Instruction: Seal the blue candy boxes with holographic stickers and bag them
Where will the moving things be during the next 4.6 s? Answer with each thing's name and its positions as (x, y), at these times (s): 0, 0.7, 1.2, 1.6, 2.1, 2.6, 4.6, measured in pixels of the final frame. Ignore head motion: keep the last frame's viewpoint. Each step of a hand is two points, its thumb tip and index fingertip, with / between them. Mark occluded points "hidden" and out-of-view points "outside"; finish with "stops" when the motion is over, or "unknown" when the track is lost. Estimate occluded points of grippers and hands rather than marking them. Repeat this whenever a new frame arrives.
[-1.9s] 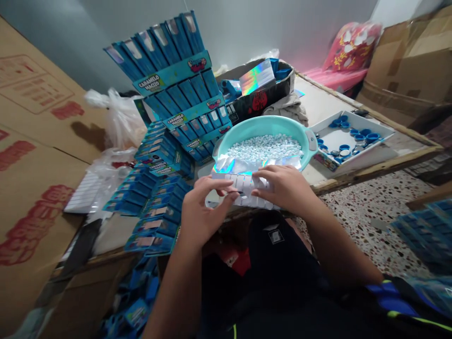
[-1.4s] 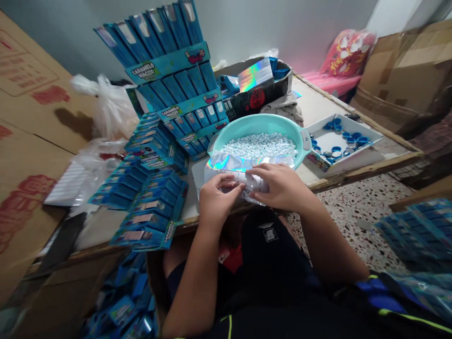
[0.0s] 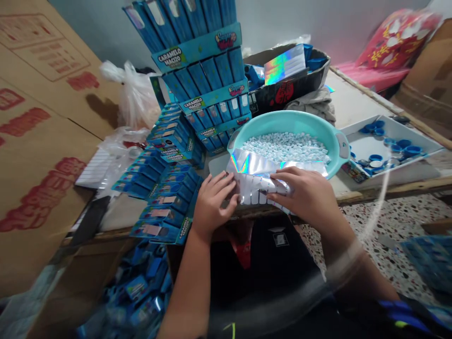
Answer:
folded holographic sticker sheet: (267, 181) (263, 192) (271, 192) stops
display tray of blue candy boxes: (168, 204) (168, 204) (168, 204) (168, 204) (168, 204) (164, 207) (147, 211)
small holographic sticker: hidden (67, 305) (120, 236) (145, 204) (163, 193) hidden (158, 178)
left hand: (235, 195)/(240, 186) (73, 317)/outside (101, 251)/(102, 261) (132, 205)/(130, 211) (159, 189)/(151, 187) (156, 188)/(153, 182) (148, 174)/(148, 168)
right hand: (269, 193)/(271, 180) (264, 203)/(267, 187) (154, 258)/(148, 191) (151, 195)/(150, 189) (165, 190)/(175, 188) unknown

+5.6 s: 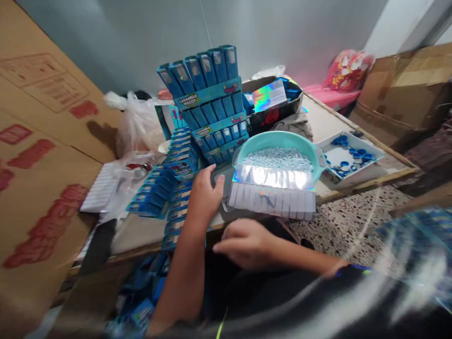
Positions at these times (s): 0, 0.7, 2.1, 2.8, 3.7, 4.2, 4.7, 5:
folded holographic sticker sheet: (273, 191) (270, 149) (251, 205) (253, 207) (274, 183) (258, 204) (265, 202) (266, 193)
left hand: (220, 177)/(216, 168) (245, 185)/(232, 163) (219, 200)/(220, 186) (227, 209)/(229, 196) (232, 200)/(229, 202) (212, 208)/(213, 209) (221, 213)/(224, 202) (241, 225)/(236, 225)
right hand: (224, 250)/(211, 254) (304, 179)/(300, 176) (249, 192)/(261, 205) (252, 196)/(260, 209) (245, 188)/(235, 193) (224, 198)/(224, 208) (231, 196)/(232, 205) (242, 182)/(238, 190)

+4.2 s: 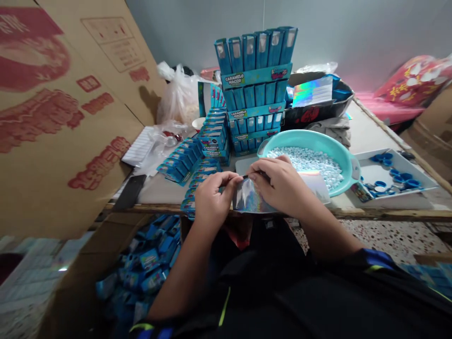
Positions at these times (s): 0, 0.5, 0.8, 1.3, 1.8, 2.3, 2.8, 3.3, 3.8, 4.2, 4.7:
folded holographic sticker sheet: (277, 192) (284, 193) (286, 186) (331, 169) (328, 170) stops
small holographic sticker: hidden hidden hidden (214, 186) (200, 185) (206, 179) (198, 194) (216, 199) (213, 167) (211, 156) (217, 156)
left hand: (239, 179)/(239, 181) (246, 186)/(252, 176) (259, 203)/(257, 201) (209, 182)/(195, 183) (188, 180)/(187, 179) (210, 195)/(177, 182) (186, 181)/(194, 187) (220, 204)/(218, 202) (212, 176)/(209, 177) (208, 158)/(205, 158) (202, 155)/(197, 156)
right hand: (253, 172)/(251, 181) (261, 172)/(259, 181) (274, 162)/(268, 169) (280, 151)/(273, 154) (207, 186)/(202, 175) (218, 196)/(214, 161) (218, 197)/(215, 198) (212, 190)/(216, 197) (217, 160)/(221, 167) (216, 150)/(218, 158) (226, 153)/(227, 157)

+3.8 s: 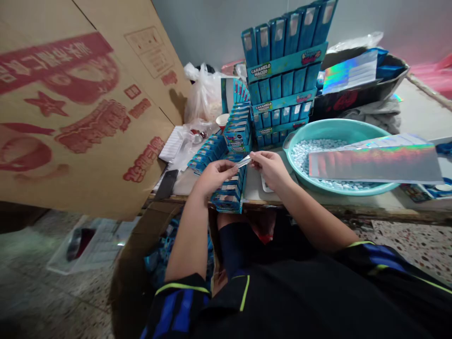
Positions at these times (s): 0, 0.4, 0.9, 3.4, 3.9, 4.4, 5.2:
display tray of blue candy boxes: (230, 187) (230, 187) (230, 187) (227, 103) (231, 106) stops
display tray of blue candy boxes: (207, 153) (207, 153) (207, 153) (207, 153) (204, 158) (205, 167) (230, 183)
small holographic sticker: (244, 162) (238, 151) (243, 151) hidden hidden hidden hidden
left hand: (244, 171)/(239, 172) (235, 153)/(232, 154) (229, 151)/(223, 151) unknown
right hand: (248, 155)/(250, 162) (243, 145)/(245, 153) (251, 147)/(253, 151) (242, 81)/(237, 74) (288, 219)/(280, 212) (310, 208)/(301, 203) (333, 159)/(331, 151)

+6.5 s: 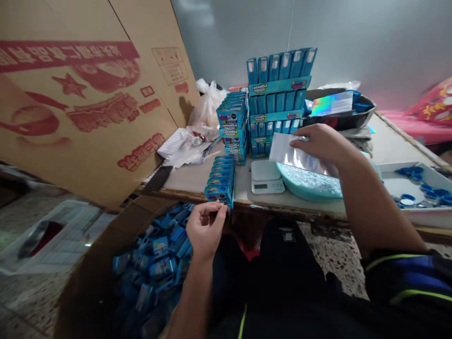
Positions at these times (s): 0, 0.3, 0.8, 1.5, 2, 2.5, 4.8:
folded holographic sticker sheet: (302, 155) (316, 174) (317, 174) (317, 174) (317, 174) (317, 174) (295, 152)
small holographic sticker: (221, 202) (217, 201) (218, 200) (233, 214) (229, 192) (224, 186) (217, 196)
left hand: (223, 206)/(216, 209) (210, 199)/(199, 200) (209, 199)/(196, 194) (233, 202)/(235, 203) (222, 189)/(220, 191) (217, 183)/(215, 188) (217, 209)/(214, 196)
right hand: (291, 144)/(291, 140) (276, 156)/(271, 148) (223, 196)/(223, 199) (243, 205)/(228, 179) (229, 197)/(226, 190) (227, 181)/(226, 178) (293, 155)/(283, 150)

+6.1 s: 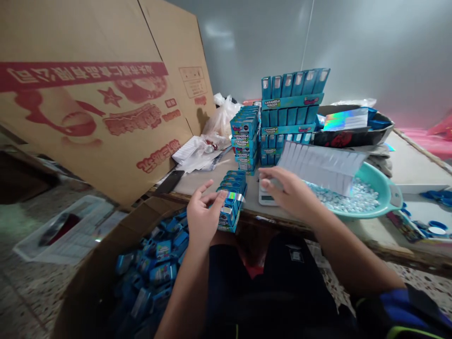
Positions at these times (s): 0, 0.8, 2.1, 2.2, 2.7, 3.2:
folded holographic sticker sheet: (321, 168) (334, 157) (326, 175) (324, 169) (341, 178) (338, 184)
left hand: (227, 192)/(212, 182) (303, 169)/(306, 153) (301, 184)/(306, 181) (300, 181)/(303, 173) (312, 196)/(308, 194) (309, 190)/(307, 183)
right hand: (265, 180)/(258, 172) (365, 155)/(369, 145) (313, 165)/(312, 154) (316, 160)/(312, 154) (324, 200)/(315, 201) (325, 201)/(313, 199)

